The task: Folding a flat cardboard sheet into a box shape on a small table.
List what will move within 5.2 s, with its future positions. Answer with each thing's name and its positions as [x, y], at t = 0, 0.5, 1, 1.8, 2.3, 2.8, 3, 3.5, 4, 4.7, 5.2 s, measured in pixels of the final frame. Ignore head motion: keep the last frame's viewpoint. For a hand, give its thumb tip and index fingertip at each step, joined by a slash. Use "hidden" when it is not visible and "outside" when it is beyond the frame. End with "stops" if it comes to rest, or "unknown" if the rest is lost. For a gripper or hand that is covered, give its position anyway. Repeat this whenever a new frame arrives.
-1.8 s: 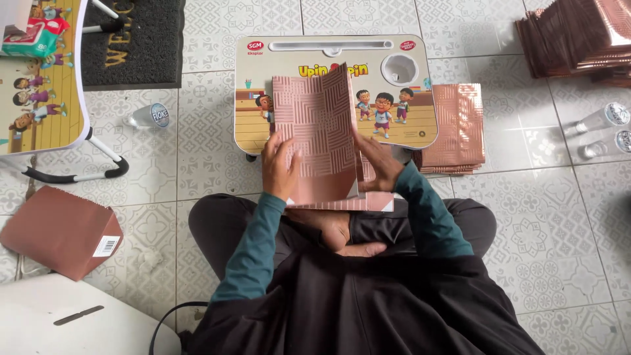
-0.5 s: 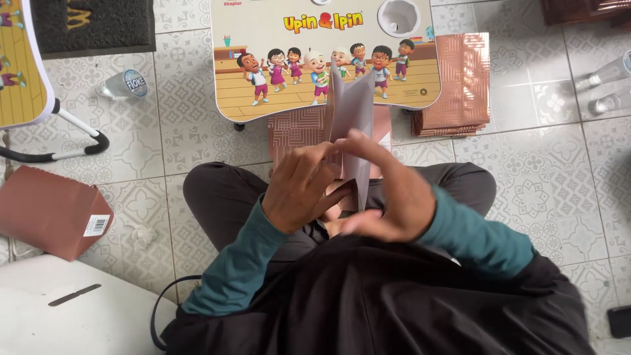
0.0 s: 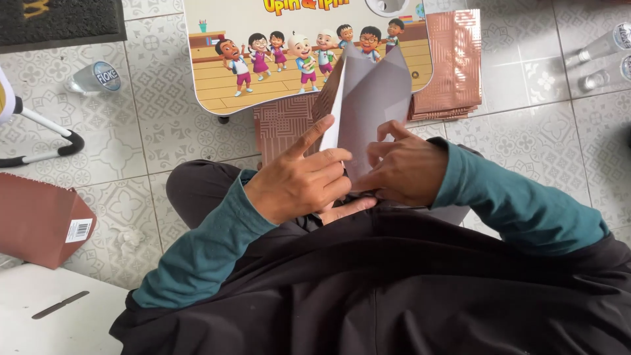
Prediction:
rose-gold patterned paper bag: [361, 113] [359, 109] [374, 103] [345, 98] [335, 107] [336, 108] [329, 105] [324, 111] [330, 143] [332, 170] [329, 174]
left hand: [362, 183]/[329, 189] [352, 174]/[348, 150] [355, 163]/[354, 156] [337, 157]/[340, 159] [324, 145]/[335, 140] [322, 154]/[330, 163] [358, 180]/[332, 160] [334, 169]/[326, 168] [303, 140]/[306, 115] [318, 151]/[331, 144] [316, 149]/[311, 150]
right hand: [371, 189]/[357, 189] [380, 149]/[373, 146] [370, 171]/[372, 153] [346, 161]/[348, 165] [366, 150]/[367, 151] [349, 156]/[349, 149] [343, 158]/[346, 151] [361, 150]/[360, 153] [358, 186]/[352, 183] [346, 141]/[347, 128] [335, 153]/[330, 129]

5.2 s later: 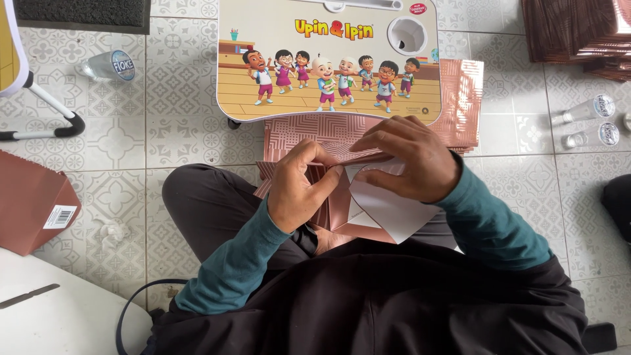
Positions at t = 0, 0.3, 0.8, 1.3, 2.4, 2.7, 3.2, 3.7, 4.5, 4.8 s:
rose-gold patterned paper bag: [347, 192] [346, 194] [367, 191] [369, 156] [375, 147] [369, 148] [369, 155] [363, 153] [365, 153] [366, 147]
left hand: [336, 167]/[333, 167] [337, 170]/[333, 171] [338, 158]/[335, 131] [383, 223]/[362, 203] [383, 217]/[370, 185] [374, 203]/[376, 200] [369, 207]/[353, 209] [335, 189]/[345, 200] [351, 209]/[346, 190] [352, 206]/[344, 198]
right hand: [357, 173]/[356, 150] [345, 163]/[344, 166] [401, 141]/[400, 145] [399, 117]/[409, 104] [403, 191]/[370, 178] [399, 215]/[381, 193] [388, 224]/[367, 206] [384, 212]/[368, 194] [365, 217]/[364, 190] [371, 209]/[364, 191]

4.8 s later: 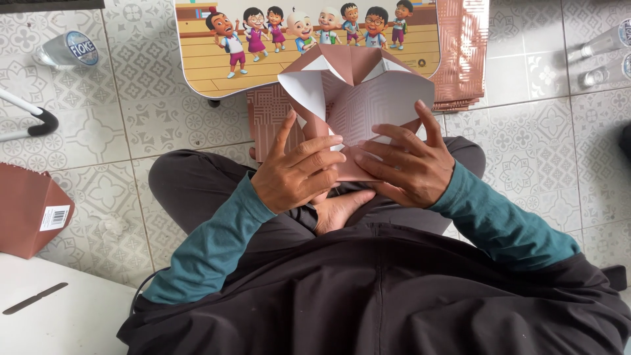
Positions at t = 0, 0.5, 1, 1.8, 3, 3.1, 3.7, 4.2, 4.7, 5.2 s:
rose-gold patterned paper bag: [355, 113] [362, 105] [354, 108] [344, 112] [324, 121] [324, 124] [334, 166] [340, 185] [344, 184] [345, 189]
left hand: [344, 181]/[335, 173] [345, 164]/[335, 167] [341, 162]/[330, 167] [341, 151]/[335, 164] [332, 173]/[326, 177] [333, 173]/[328, 177] [304, 148]/[313, 124] [330, 160]/[347, 144] [328, 155]/[337, 152] [309, 154]/[317, 153]
right hand: [365, 182]/[357, 163] [362, 169]/[360, 166] [353, 161]/[353, 165] [352, 179]/[352, 151] [369, 154]/[372, 157] [372, 155]/[373, 159] [370, 254]/[353, 194] [365, 149]/[366, 135] [360, 148]/[360, 130] [377, 127]/[375, 134]

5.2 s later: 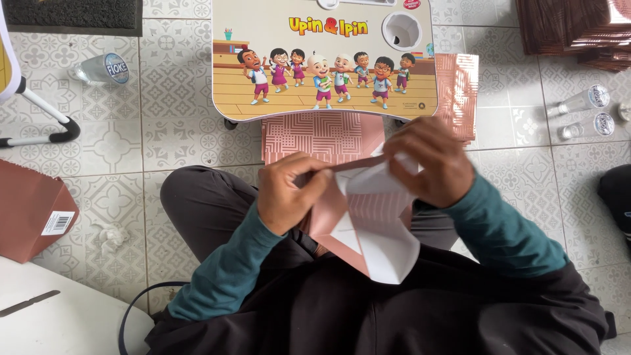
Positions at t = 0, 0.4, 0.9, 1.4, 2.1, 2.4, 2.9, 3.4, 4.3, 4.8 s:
rose-gold patterned paper bag: [355, 205] [365, 212] [362, 221] [364, 221] [363, 220] [357, 222] [370, 228] [363, 62] [383, 26] [337, 58]
left hand: [324, 172]/[331, 171] [336, 169]/[342, 169] [323, 177]/[329, 176] [328, 178]/[334, 175] [342, 174]/[345, 175] [346, 177]/[348, 179] [327, 178]/[338, 174] [317, 109]/[319, 112] [341, 135]/[344, 99] [284, 140]/[273, 94]
right hand: [387, 152]/[384, 157] [352, 167]/[354, 163] [387, 147]/[384, 152] [373, 172]/[373, 160] [369, 169]/[366, 167] [366, 171]/[366, 173] [468, 233]/[440, 138] [427, 102]/[425, 92] [399, 16]/[383, 21] [347, 98]/[340, 91]

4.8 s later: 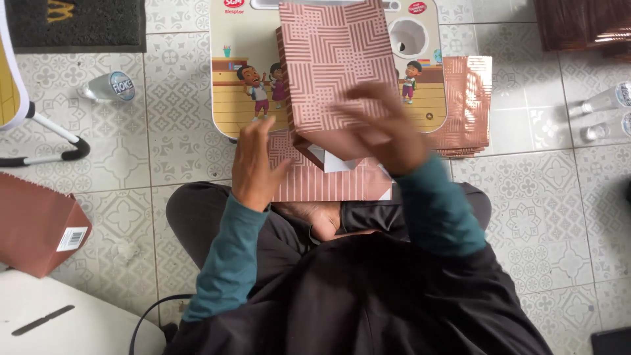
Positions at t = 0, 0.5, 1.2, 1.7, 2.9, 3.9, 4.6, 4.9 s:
left hand: [288, 159]/[274, 115] [291, 106]/[300, 89] [297, 108]/[300, 102] [301, 110]/[298, 107] [301, 97]/[291, 97] [283, 118]/[298, 104] [297, 114]/[307, 103] [291, 133]/[311, 103]
right hand: [349, 121]/[342, 114] [374, 108]/[383, 81] [376, 106]/[377, 100] [376, 104]/[373, 99] [377, 99]/[392, 69] [374, 115]/[370, 102] [384, 123]/[369, 105] [383, 107]/[386, 101]

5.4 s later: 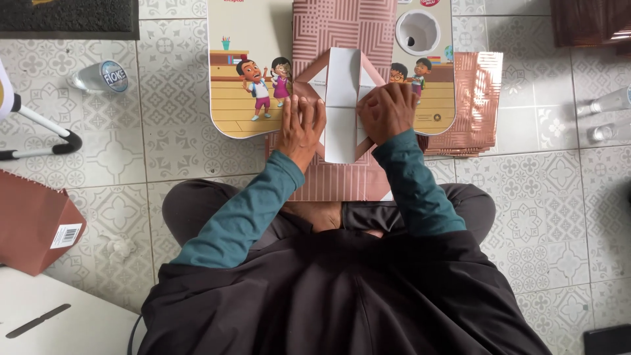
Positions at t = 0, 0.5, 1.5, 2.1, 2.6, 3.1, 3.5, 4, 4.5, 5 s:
left hand: [309, 121]/[322, 101] [316, 127]/[322, 102] [302, 85]/[305, 72] [308, 83]/[320, 78] [332, 110]/[316, 97] [330, 111]/[315, 86] [329, 111]/[314, 86] [321, 109]/[306, 85] [314, 105]/[302, 86] [312, 105]/[299, 81]
right hand: [369, 108]/[372, 107] [333, 108]/[339, 107] [377, 90]/[374, 68] [380, 91]/[378, 78] [375, 103]/[369, 99] [330, 99]/[326, 93] [366, 100]/[366, 97] [405, 94]/[393, 74] [347, 101]/[347, 93] [343, 98]/[340, 95]

